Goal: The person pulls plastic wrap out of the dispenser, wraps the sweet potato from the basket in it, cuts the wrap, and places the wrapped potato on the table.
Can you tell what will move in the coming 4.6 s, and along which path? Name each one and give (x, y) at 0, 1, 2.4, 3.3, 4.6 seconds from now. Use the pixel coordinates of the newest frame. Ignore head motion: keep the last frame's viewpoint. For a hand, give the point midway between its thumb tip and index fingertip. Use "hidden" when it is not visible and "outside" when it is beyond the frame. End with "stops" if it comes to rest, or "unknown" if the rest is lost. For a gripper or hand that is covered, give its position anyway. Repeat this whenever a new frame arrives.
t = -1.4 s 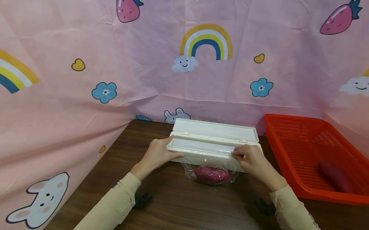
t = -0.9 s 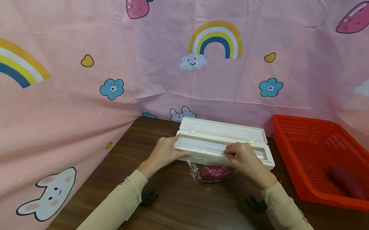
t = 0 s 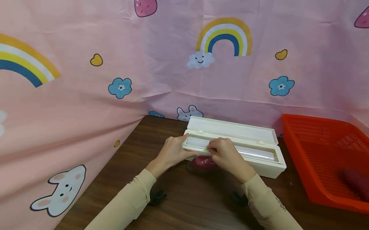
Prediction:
green slide cutter: (208, 148) (203, 147) (205, 147) (208, 148) (219, 150)

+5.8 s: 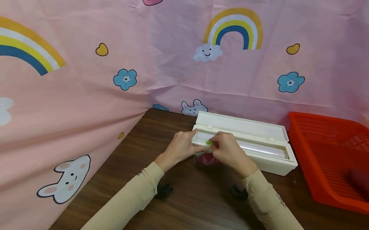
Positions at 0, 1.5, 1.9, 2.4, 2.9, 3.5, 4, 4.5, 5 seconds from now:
slender purple sweet potato: (209, 160) (217, 164) (214, 164) (212, 165) (217, 170) (217, 171) (234, 191) (244, 192) (245, 190)
green slide cutter: (209, 142) (194, 140) stops
left hand: (197, 140) (198, 141) (198, 142) (199, 145) (205, 156) (204, 152) (213, 161) (224, 179) (217, 196)
right hand: (205, 144) (218, 163) (214, 162) (210, 165) (211, 167) (212, 169) (220, 175) stops

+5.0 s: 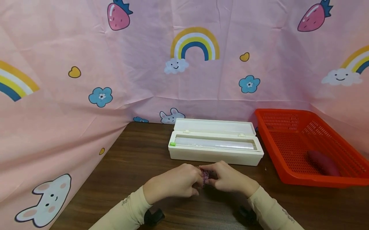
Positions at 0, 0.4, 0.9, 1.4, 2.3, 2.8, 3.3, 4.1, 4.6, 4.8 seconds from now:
slender purple sweet potato: (205, 177) (200, 177) (199, 172) (199, 172) (186, 170) (138, 160) (142, 161) stops
left hand: (193, 191) (193, 169) (191, 176) (194, 172) (173, 172) (132, 162) (145, 143) (186, 146) (187, 144) (186, 142)
right hand: (196, 175) (196, 175) (197, 173) (198, 173) (200, 168) (219, 156) (235, 145) (233, 148) (234, 149) (230, 145)

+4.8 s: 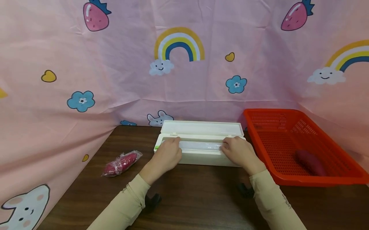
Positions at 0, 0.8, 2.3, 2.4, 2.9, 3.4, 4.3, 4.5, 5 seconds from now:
clear plastic wrap sheet: (201, 146) (201, 145) (203, 143) (203, 142) (204, 140) (204, 138) (205, 134) stops
left hand: (172, 146) (168, 142) (165, 136) (165, 136) (162, 132) (160, 128) (159, 121) (158, 120) (157, 119)
right hand: (217, 147) (225, 146) (232, 138) (232, 137) (235, 134) (238, 131) (243, 123) (245, 122) (249, 118)

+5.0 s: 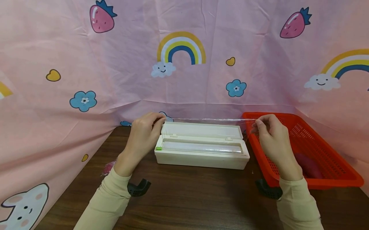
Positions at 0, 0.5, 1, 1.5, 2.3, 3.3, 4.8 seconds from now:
clear plastic wrap sheet: (208, 132) (208, 131) (210, 130) (209, 147) (202, 189) stops
left hand: (160, 119) (158, 118) (157, 118) (158, 156) (152, 215) (152, 227) (154, 224)
right hand: (250, 121) (253, 119) (257, 118) (256, 142) (243, 216) (243, 214) (298, 158)

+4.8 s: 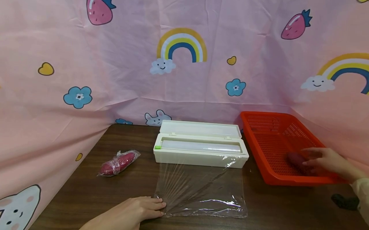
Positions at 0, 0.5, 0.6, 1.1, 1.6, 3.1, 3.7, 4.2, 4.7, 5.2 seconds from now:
plump purple sweet potato: (301, 163) (295, 162) (294, 162) (299, 154) (308, 147) (194, 189) (193, 189) (194, 189) (198, 189) (200, 189)
clear plastic wrap sheet: (201, 188) (201, 188) (201, 188) (202, 189) (202, 190) (198, 187) (199, 185) (200, 183) (211, 179) (211, 179)
left hand: (156, 225) (156, 225) (156, 224) (156, 225) (154, 228) (155, 226) (158, 216) (160, 200) (186, 178) (191, 178)
right hand: (295, 157) (288, 162) (287, 162) (290, 156) (298, 148) (189, 190) (188, 189) (189, 188) (188, 189) (187, 185)

